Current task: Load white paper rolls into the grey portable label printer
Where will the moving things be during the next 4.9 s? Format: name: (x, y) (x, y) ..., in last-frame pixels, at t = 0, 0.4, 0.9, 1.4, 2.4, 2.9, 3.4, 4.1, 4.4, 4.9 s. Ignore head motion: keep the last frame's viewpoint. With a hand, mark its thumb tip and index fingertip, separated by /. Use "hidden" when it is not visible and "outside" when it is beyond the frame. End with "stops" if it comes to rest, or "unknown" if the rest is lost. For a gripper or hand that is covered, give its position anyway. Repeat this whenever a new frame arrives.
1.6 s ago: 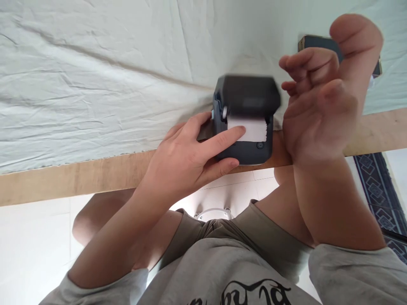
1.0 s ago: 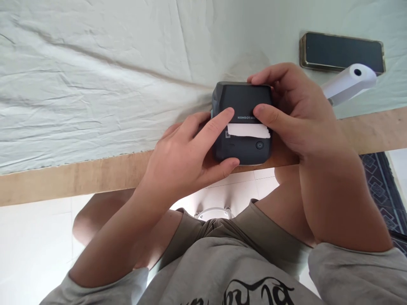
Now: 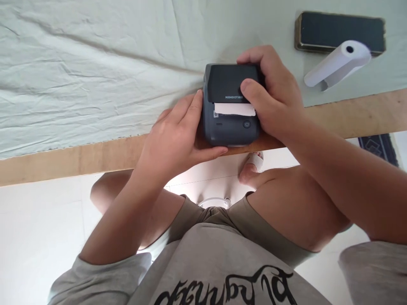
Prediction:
white paper roll with wide black core: hidden hidden hidden hidden (233, 92) (237, 94) (251, 83) (275, 64) (279, 62) (279, 62)
white paper roll with narrow core: (336, 65) (336, 65) (336, 65) (336, 65) (336, 65) (336, 65) (336, 65) (336, 65) (336, 65) (297, 59)
left hand: (219, 145)/(210, 94) (217, 144)/(202, 88) (223, 147)/(209, 93) (231, 144)/(209, 89) (221, 138)/(208, 93) (219, 136)/(209, 93) (219, 135)/(206, 93) (219, 137)/(212, 87) (220, 138)/(212, 87) (224, 141)/(213, 87)
right hand: (238, 83)/(231, 67) (241, 83)/(229, 65) (245, 86)/(232, 64) (247, 93)/(240, 63) unknown

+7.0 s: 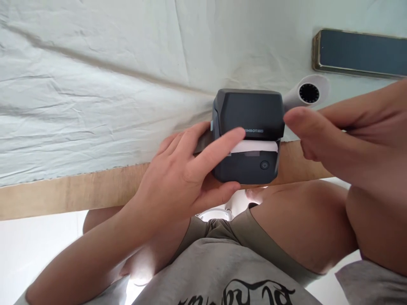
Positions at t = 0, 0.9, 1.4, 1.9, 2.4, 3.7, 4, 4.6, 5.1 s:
white paper roll with narrow core: hidden hidden hidden (252, 125) (248, 123) (342, 92) (354, 89) stops
left hand: (236, 182)/(240, 134) (242, 184)/(220, 117) (234, 174)/(221, 115) (229, 168)/(213, 116) (234, 172)/(220, 118) (235, 169)/(221, 119) (232, 169)/(221, 119) (236, 171)/(216, 118) (234, 172)/(226, 121)
right hand: (281, 113)/(326, 155) (280, 140)/(284, 158) (257, 135)/(299, 139) unknown

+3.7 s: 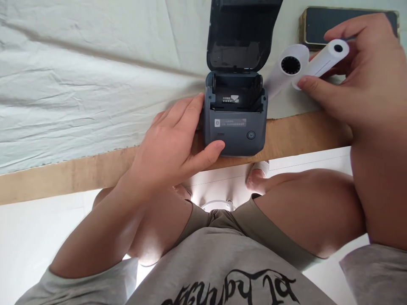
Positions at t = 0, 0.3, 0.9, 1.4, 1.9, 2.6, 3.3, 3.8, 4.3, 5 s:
white paper roll with wide black core: (286, 72) (286, 72) (288, 74) (286, 69) (243, 76) (233, 97) (239, 105) hidden hidden hidden
white paper roll with narrow core: (322, 64) (325, 56) stops
left hand: (224, 141)/(211, 100) (222, 141)/(212, 99) (225, 142)/(206, 99) (224, 143)/(216, 101) (226, 142)/(215, 99) (221, 141)/(205, 92) (216, 140)/(230, 118) (220, 142)/(227, 106) (218, 141)/(223, 100) (224, 159)/(216, 102)

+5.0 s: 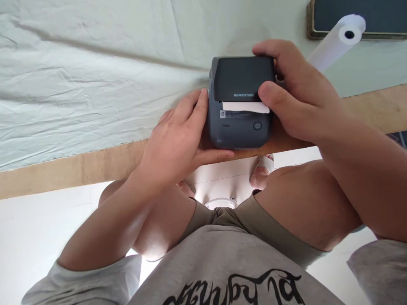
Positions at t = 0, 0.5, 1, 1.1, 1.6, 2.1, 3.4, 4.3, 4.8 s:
grey portable label printer: (242, 105) (233, 90) (233, 95) (234, 95) (233, 93) (238, 108) (238, 111) (232, 106) (237, 107)
left hand: (228, 153)/(219, 96) (235, 136)/(206, 76) (231, 141)/(214, 89) (230, 142)/(214, 86) (232, 143)/(215, 96) (244, 149)/(208, 84) (241, 134)/(211, 87) (223, 135)/(219, 89) (228, 132)/(215, 84)
right hand: (255, 86)/(243, 56) (246, 67)/(236, 38) (243, 75)/(237, 46) (241, 73)/(239, 44) (252, 80)/(241, 42) (250, 102)/(242, 62) (239, 62)/(236, 69) unknown

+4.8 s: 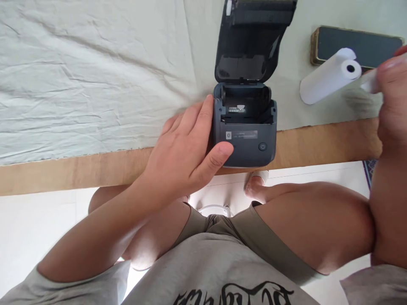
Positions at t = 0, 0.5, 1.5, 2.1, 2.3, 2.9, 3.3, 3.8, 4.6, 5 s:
white paper roll with narrow core: (329, 78) (329, 78) (288, 101) (287, 97) (301, 89) (252, 84) (240, 106) (245, 118) hidden hidden
left hand: (237, 153)/(223, 99) (241, 146)/(212, 95) (238, 143)/(218, 97) (238, 143)/(217, 98) (239, 144)/(215, 98) (237, 156)/(221, 106) (237, 153)/(218, 107) (234, 128)/(218, 104) (236, 138)/(222, 93) (235, 145)/(234, 105)

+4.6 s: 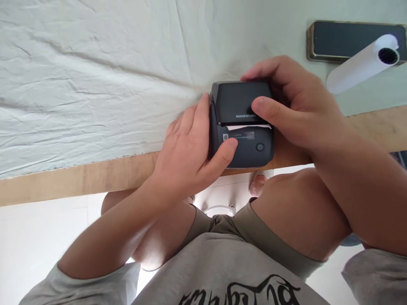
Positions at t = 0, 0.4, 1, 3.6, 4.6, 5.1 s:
white paper roll with narrow core: hidden hidden hidden (318, 71) (287, 83) (287, 83)
left hand: (234, 140)/(219, 96) (233, 146)/(232, 107) (240, 171)/(217, 108) (236, 155)/(219, 114) (233, 154)/(214, 113) (233, 154)/(215, 113)
right hand: (246, 102)/(244, 83) (242, 111)/(236, 91) (270, 98)/(259, 77) (283, 85)/(284, 83) unknown

